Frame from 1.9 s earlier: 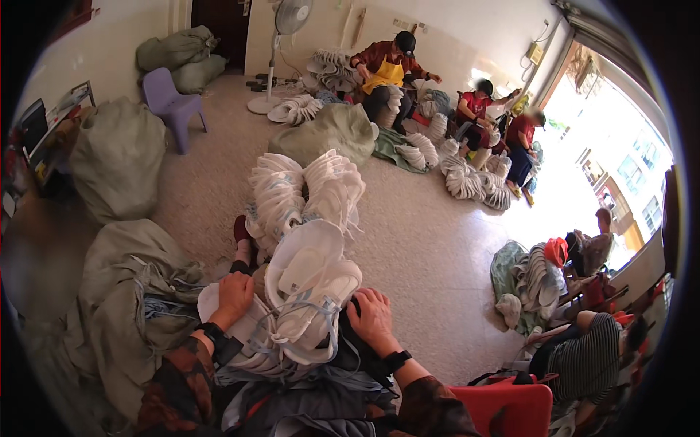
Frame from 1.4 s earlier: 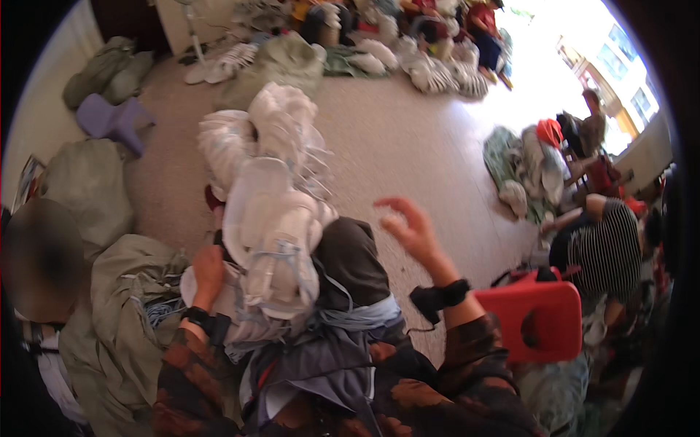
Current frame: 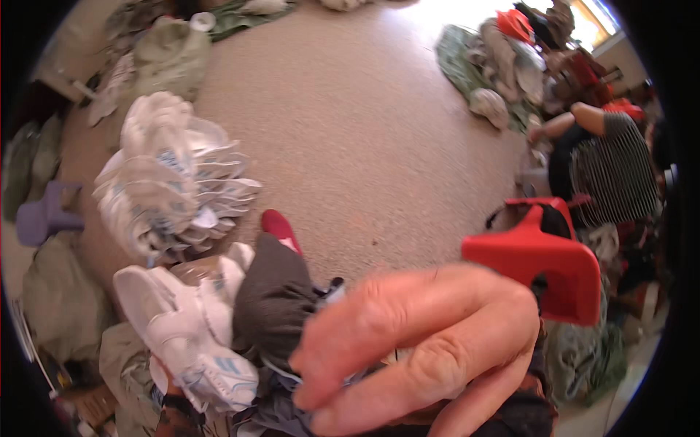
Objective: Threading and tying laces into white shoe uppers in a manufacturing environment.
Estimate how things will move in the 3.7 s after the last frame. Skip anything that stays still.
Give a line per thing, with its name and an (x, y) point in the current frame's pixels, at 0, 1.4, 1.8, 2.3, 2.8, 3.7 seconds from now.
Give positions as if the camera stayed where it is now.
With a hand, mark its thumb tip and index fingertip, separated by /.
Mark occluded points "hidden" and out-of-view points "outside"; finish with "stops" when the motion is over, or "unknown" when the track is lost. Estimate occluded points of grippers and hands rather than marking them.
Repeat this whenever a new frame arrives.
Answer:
white shoe upper: (202, 361) (202, 361) (202, 361) (202, 361) (205, 354) (203, 338)
light blue shoelace: (183, 396) (183, 396) (183, 396) (183, 396) (188, 391) (179, 361)
left hand: (223, 283)/(225, 283) (139, 397)/(130, 390) (163, 405)/(153, 402) (169, 400)/(160, 398) (203, 379)/(184, 372) (176, 352)/(167, 346)

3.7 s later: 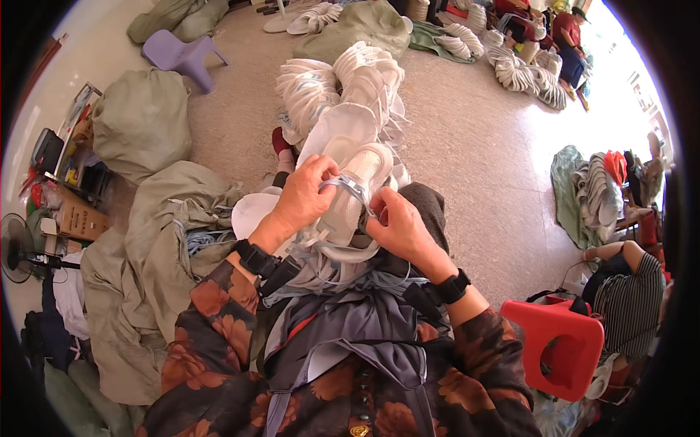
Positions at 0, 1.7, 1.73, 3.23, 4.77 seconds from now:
light blue shoelace: (350, 185) (373, 201) (374, 201) (390, 192) (367, 193)
left hand: (335, 185)/(334, 174) (347, 199)/(341, 180) (345, 195)/(341, 178) (374, 238)/(366, 210) (384, 232)/(382, 203)
right hand: (372, 221)/(378, 206) (394, 231)/(386, 229) (398, 234)/(388, 233) (569, 286)/(567, 285) (395, 207)/(400, 207)

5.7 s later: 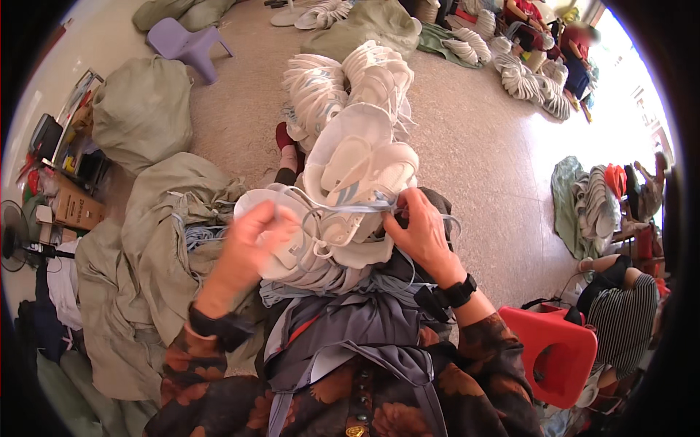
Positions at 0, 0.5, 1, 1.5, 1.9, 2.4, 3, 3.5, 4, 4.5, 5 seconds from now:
white shoe upper: (369, 204) (354, 198) (362, 198) (359, 198) (363, 199) (361, 200) (359, 202) (358, 201) (361, 199) (352, 200) (353, 201)
light blue shoelace: (361, 208) (348, 193) (359, 191) (360, 187) (367, 190) (365, 191) (324, 207) (326, 209) (374, 197) (361, 198) (353, 213)
left hand: (292, 229)/(290, 219) (328, 201)/(327, 174) (349, 203)/(341, 170) (350, 203)/(352, 193) (351, 204)/(352, 196) (353, 204)/(353, 198) (153, 245)/(153, 246) (178, 259)/(175, 255) (357, 195)/(365, 181) (342, 216)/(345, 206) (313, 244)/(318, 257)
right hand: (389, 216)/(401, 205) (376, 202)/(377, 192) (378, 197)/(383, 193) (378, 205)/(384, 199) (398, 203)/(398, 197) (377, 207)/(386, 207) (382, 206)/(387, 199) (379, 209)/(386, 197) (380, 214)/(386, 198) (370, 205)/(370, 192) (382, 180)/(381, 187)

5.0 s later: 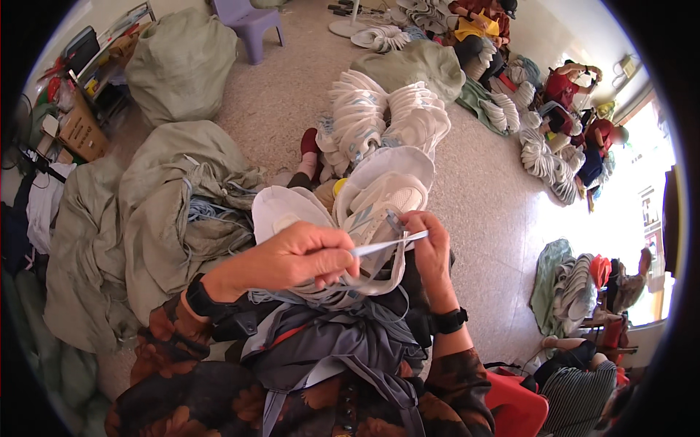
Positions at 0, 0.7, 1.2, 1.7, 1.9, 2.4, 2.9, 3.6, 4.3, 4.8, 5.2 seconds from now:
white shoe upper: (381, 231) (391, 236) (391, 236) (391, 236) (391, 236) (396, 241) (397, 236) (385, 231) (382, 234) (389, 234) (388, 232)
light blue shoelace: (383, 243) (419, 238) (403, 239) (399, 254) (404, 254) (407, 254) (414, 250) (383, 219) (369, 207) (391, 216) (385, 212)
left hand: (352, 262)/(349, 274) (361, 248)/(371, 254) (344, 222)/(351, 225) (370, 225)/(378, 226) (395, 235)/(404, 235) (381, 232)/(388, 231) (382, 231)/(387, 229) (361, 218)/(374, 203) (368, 215)/(367, 210) (379, 211)/(377, 207) (381, 211)/(380, 206)
right hand: (411, 219)/(406, 225) (502, 214)/(488, 215) (510, 251)/(504, 249) (451, 272)/(453, 265) (461, 269)/(468, 259) (390, 303)/(386, 276) (383, 278)/(388, 242) (390, 235)/(400, 211) (372, 227)/(376, 222) (392, 245)/(384, 229) (385, 224)/(395, 221)

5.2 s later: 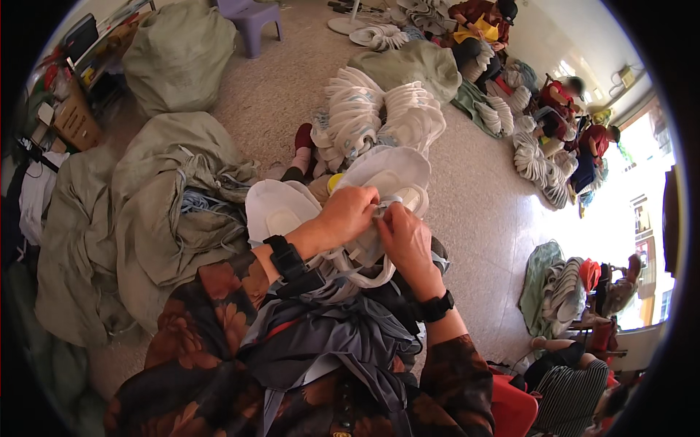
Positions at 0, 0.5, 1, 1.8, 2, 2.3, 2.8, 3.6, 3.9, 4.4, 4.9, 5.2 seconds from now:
white shoe upper: (383, 227) (383, 227) (387, 232) (389, 241) (386, 240) (387, 239) (396, 241) (394, 245) (375, 207) (387, 220) (392, 225) (398, 224)
light blue shoelace: (381, 208) (386, 206) (406, 237) (397, 242) (395, 238) (392, 236) (398, 241) (387, 246) (380, 209) (385, 223) (390, 240) (394, 217)
left hand: (376, 206)/(375, 201) (378, 207)/(377, 204) (380, 213)/(380, 202) (387, 236)/(389, 231) (391, 232)/(389, 229) (374, 235)/(376, 225) (384, 265)/(381, 253) (372, 224)/(379, 216) (340, 198)/(342, 179) (375, 214)/(376, 206) (377, 226)/(378, 214) (380, 222)/(385, 212)
right hand: (380, 219)/(390, 217) (387, 221)/(391, 223) (459, 349)/(463, 353) (388, 258)/(404, 246) (390, 256)/(407, 247) (386, 258)/(400, 253) (387, 257)/(399, 259) (412, 327)/(414, 330) (391, 305)/(396, 305) (374, 323)/(374, 321) (357, 338)/(354, 331) (383, 285)/(383, 278)

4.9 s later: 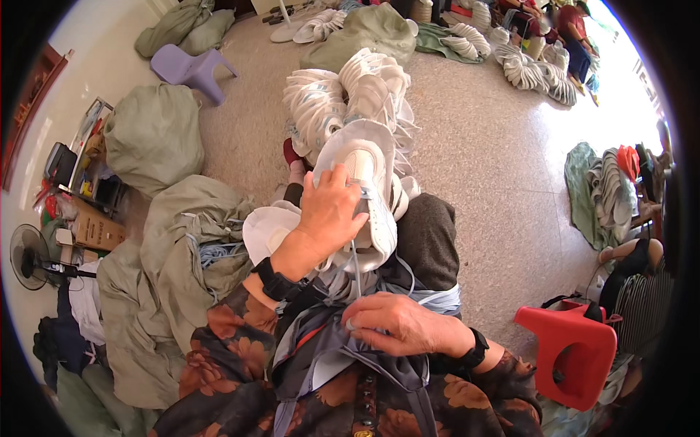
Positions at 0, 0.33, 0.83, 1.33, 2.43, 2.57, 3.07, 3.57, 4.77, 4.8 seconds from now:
light blue shoelace: (361, 224) (365, 198) (343, 219) (339, 208) (396, 203) (397, 202) (406, 212) (363, 201) stops
left hand: (358, 212)/(352, 201) (358, 207)/(357, 196) (286, 188)/(298, 164) (234, 210)/(226, 189) (342, 207)/(336, 200) (340, 207)/(335, 200) (390, 252)/(376, 221) (382, 253)/(376, 209) (379, 250)/(381, 216) (376, 246)/(380, 216)
right hand: (361, 333)/(356, 326) (377, 270)/(375, 263) (379, 265)/(377, 263) (381, 265)/(380, 263) (598, 262)/(592, 250) (608, 263)/(603, 253) (580, 239)/(578, 229) (395, 220)/(395, 218) (389, 220)/(397, 220) (387, 220)/(396, 221)

